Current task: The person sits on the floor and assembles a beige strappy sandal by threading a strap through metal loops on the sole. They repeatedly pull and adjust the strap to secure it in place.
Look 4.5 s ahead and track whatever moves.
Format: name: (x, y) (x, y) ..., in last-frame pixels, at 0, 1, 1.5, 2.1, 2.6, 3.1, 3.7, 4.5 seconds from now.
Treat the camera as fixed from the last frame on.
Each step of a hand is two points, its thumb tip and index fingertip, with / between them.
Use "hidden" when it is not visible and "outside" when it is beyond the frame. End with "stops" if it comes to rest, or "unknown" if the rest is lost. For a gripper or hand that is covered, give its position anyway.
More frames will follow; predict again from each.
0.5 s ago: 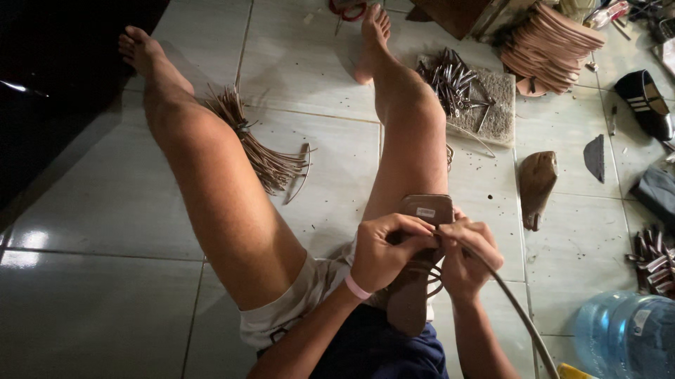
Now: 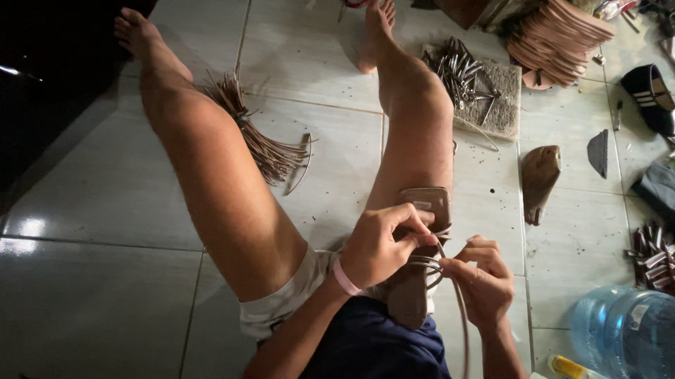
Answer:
beige strappy sandal: (417, 259) (407, 266) (399, 267) (400, 264) (393, 253) (396, 253) (397, 253) (398, 259)
long thin beige strap: (459, 295) (422, 249) (410, 248) (405, 252) (383, 253) (381, 250) (379, 248) (377, 242)
left hand: (430, 240)/(425, 235) (394, 234)/(391, 235) (379, 233)/(377, 235) (379, 234)/(385, 228) (373, 232)/(377, 226) (375, 237)/(375, 233) stops
right hand: (435, 272)/(442, 261) (433, 264)/(428, 255) (425, 270)/(418, 261) (419, 281)/(414, 269) (387, 261)/(386, 257) (381, 265)/(372, 255) (373, 258)/(368, 252) (394, 243)/(390, 221)

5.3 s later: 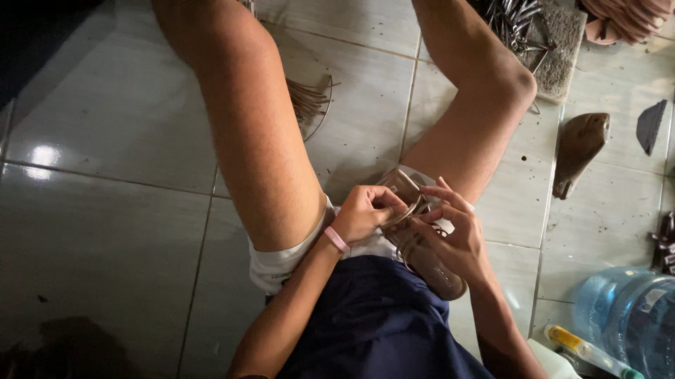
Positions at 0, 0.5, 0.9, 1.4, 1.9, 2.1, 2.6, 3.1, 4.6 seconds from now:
long thin beige strap: (409, 212) (442, 222) (449, 228) (447, 209) (438, 227) (430, 214) (436, 200) (439, 198) (440, 210)
right hand: (416, 224)/(421, 222) (470, 233)/(470, 233) (484, 241)/(481, 240) (426, 218)/(426, 208) (428, 228)/(434, 228) (421, 225)/(426, 208) (399, 212)/(401, 200) (408, 213)/(406, 200) (403, 221)/(398, 201)

